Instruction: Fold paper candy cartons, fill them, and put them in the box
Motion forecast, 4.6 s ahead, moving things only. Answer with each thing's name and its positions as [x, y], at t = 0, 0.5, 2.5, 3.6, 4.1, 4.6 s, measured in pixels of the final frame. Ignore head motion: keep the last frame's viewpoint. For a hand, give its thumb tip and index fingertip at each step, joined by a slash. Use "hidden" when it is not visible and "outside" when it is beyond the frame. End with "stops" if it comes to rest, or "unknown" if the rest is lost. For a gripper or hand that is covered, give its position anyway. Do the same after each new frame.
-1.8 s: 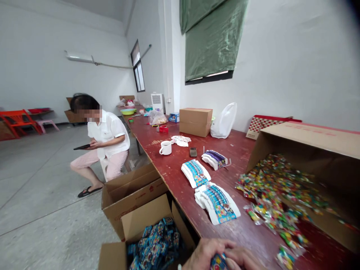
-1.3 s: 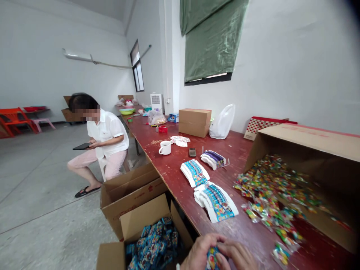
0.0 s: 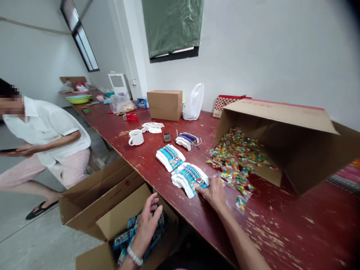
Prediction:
blue printed candy carton: [197, 181] [197, 213] [194, 242] [197, 220] [198, 230] [200, 241]
left hand: [161, 204]/[157, 195] [185, 204]/[196, 205] outside/[211, 253] [206, 233]/[200, 213] unknown
right hand: [200, 187]/[207, 182] [208, 192]/[207, 192] [205, 237]/[199, 222] unknown

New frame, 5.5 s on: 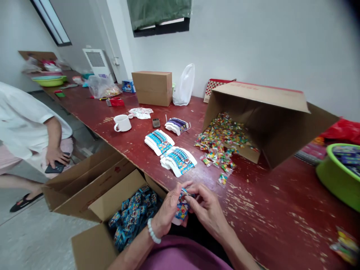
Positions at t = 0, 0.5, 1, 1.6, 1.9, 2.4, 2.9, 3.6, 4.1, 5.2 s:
blue printed candy carton: [181, 208] [175, 227] [169, 204] [183, 202] [185, 202] [183, 200] [178, 209] stops
clear packet of colorful candy: [223, 179] [223, 177] [204, 188] [187, 190] [187, 194] hidden hidden hidden hidden hidden
left hand: [181, 185]/[192, 184] [179, 224]/[179, 210] [175, 206]/[172, 200] [196, 212]/[193, 194] [196, 213]/[194, 200] [196, 206]/[192, 194] [180, 187]/[186, 189] [182, 184]/[189, 181] [178, 181]/[189, 181] [179, 185]/[190, 187]
right hand: [187, 196]/[186, 198] [222, 177]/[221, 171] [203, 183]/[201, 179] [194, 187]/[192, 186] [190, 188]/[186, 178] [193, 190]/[190, 192] [188, 198]/[186, 201] [184, 192]/[182, 190] [183, 192]/[181, 191] [186, 194]/[185, 199]

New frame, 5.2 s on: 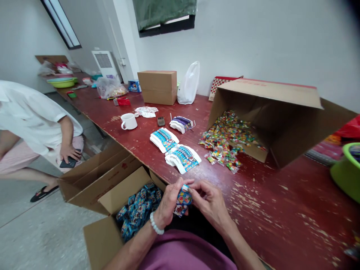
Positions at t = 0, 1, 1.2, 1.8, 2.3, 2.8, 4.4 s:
blue printed candy carton: [182, 201] [170, 197] [152, 195] hidden hidden hidden hidden
blue printed candy carton: [187, 157] [187, 157] [187, 157] [188, 160] [191, 170] [180, 200] [181, 198]
left hand: [183, 180]/[194, 182] [170, 179]/[177, 180] [153, 180]/[154, 179] [161, 177]/[161, 171] [166, 173]/[166, 168] [181, 203]/[199, 204] [188, 210]/[193, 205]
right hand: [190, 189]/[189, 194] [168, 211]/[168, 180] [182, 173]/[188, 158] [195, 159]/[199, 159] [201, 157]/[201, 161] [188, 173]/[188, 175] [192, 195]/[189, 195]

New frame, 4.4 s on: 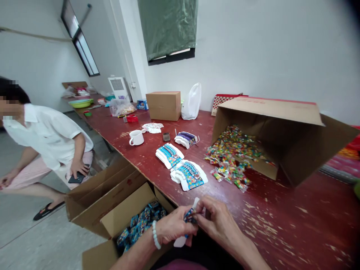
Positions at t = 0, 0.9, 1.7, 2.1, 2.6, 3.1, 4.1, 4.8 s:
blue printed candy carton: [189, 220] [197, 218] [203, 206] [203, 215] [202, 225] [200, 224] [200, 229] [177, 232]
clear packet of colorful candy: [241, 185] [241, 185] [241, 185] [241, 185] [241, 185] [241, 185] [241, 185] [226, 197]
left hand: [196, 234]/[202, 228] [201, 247]/[210, 237] [205, 212]/[197, 192] [206, 209]/[200, 197] [206, 208]/[199, 204] [197, 195]/[213, 208] [204, 205]/[211, 203] [179, 232]/[178, 225]
right hand: [200, 216]/[197, 216] [204, 249]/[193, 225] [209, 198]/[207, 190] [208, 200]/[207, 199] [205, 205]/[206, 203] [208, 207]/[207, 212] [209, 206]/[206, 205] [229, 194]/[228, 196]

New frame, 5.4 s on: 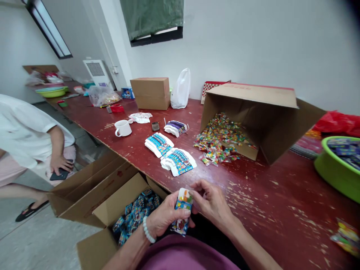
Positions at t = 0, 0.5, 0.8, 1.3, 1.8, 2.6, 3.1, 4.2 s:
blue printed candy carton: [182, 214] [181, 206] [181, 205] [185, 206] [187, 204] [181, 205] [175, 205] [171, 203]
left hand: [193, 215]/[192, 202] [190, 211]/[189, 197] [191, 205]/[190, 197] [195, 203]/[195, 194] [199, 205]/[197, 195] [181, 185]/[185, 187] [177, 182]/[186, 181] [174, 184]/[179, 180]
right hand: [191, 192]/[189, 193] [192, 191]/[188, 192] [196, 188]/[191, 191] [195, 189]/[192, 189] [192, 194]/[189, 196] [189, 196]/[186, 195] [183, 192]/[182, 195] [173, 209]/[173, 192]

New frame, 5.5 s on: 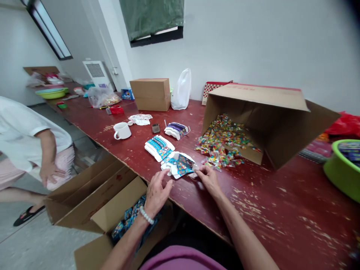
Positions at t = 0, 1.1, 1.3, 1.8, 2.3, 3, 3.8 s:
blue printed candy carton: [184, 166] [182, 203] [182, 201] [190, 199] [191, 211] [183, 220] [182, 213]
left hand: [170, 180]/[171, 170] [192, 216]/[193, 215] [197, 209]/[195, 208] [191, 202]/[187, 189] [191, 202]/[188, 194] [182, 191]/[193, 197] [183, 188]/[194, 190]
right hand: [196, 169]/[199, 173] [187, 198]/[189, 176] [194, 198]/[193, 183] [191, 191]/[187, 191] [195, 194]/[192, 192] [191, 197]/[190, 200] [187, 197]/[187, 202]

